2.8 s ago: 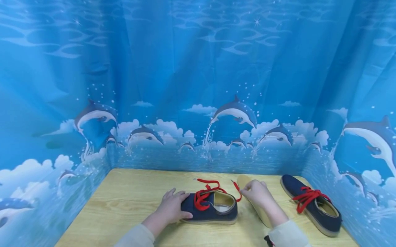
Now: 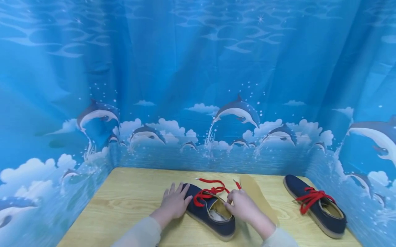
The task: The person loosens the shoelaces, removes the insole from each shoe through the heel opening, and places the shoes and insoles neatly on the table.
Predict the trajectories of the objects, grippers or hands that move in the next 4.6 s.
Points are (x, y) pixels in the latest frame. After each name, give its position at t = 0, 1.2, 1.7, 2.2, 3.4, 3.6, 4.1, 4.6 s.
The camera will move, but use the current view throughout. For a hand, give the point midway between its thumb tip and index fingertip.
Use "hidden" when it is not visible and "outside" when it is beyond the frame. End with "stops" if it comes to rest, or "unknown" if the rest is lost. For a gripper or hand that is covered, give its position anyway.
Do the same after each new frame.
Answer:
navy sneaker with red laces: (208, 211) (205, 211) (203, 210) (201, 210) (203, 210) (203, 210) (201, 209) (200, 208)
left hand: (190, 191) (191, 189) (194, 187) (194, 185) (200, 190) (207, 192) (217, 195) (212, 201)
right hand: (226, 208) (218, 210) (214, 212) (211, 213) (223, 207) (226, 206) (229, 202) (238, 197)

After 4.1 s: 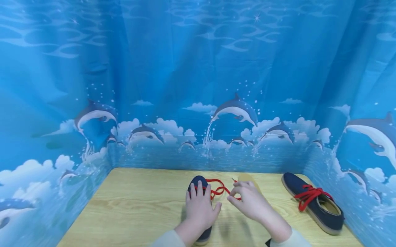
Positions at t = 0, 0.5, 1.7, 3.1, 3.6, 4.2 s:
navy sneaker with red laces: (200, 208) (199, 207) (166, 204) (123, 202) (115, 202) (109, 200)
left hand: (215, 194) (210, 200) (174, 195) (132, 193) (124, 192) (118, 191)
right hand: (228, 200) (236, 195) (255, 186) (285, 177) (294, 175) (300, 175)

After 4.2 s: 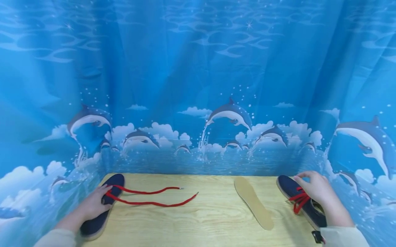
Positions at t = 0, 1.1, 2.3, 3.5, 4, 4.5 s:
left hand: (112, 197) (107, 197) (124, 194) (150, 201) (158, 203) (169, 203)
right hand: (294, 177) (301, 185) (299, 191) (301, 199) stops

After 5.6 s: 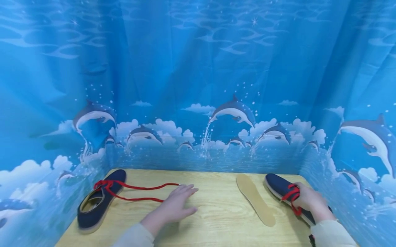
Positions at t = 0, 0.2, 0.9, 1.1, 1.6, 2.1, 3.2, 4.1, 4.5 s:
navy sneaker with red laces: (297, 201) (292, 200) (274, 197) (269, 196) (255, 196) (247, 199) (230, 203) (218, 210) (214, 212)
left hand: (197, 198) (203, 198) (216, 193) (218, 192) (222, 188) (227, 188) (215, 200) (203, 209) (199, 211)

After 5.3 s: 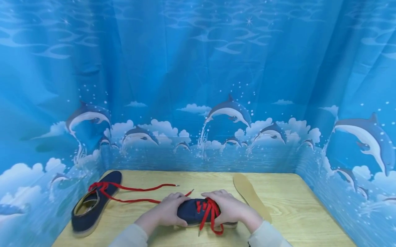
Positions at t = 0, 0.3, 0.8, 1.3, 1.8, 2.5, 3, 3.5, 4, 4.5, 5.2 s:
right hand: (205, 210) (214, 206) (218, 208) (215, 209) (211, 199) (201, 205) (206, 190) (214, 183) (222, 181) (221, 189) (219, 190)

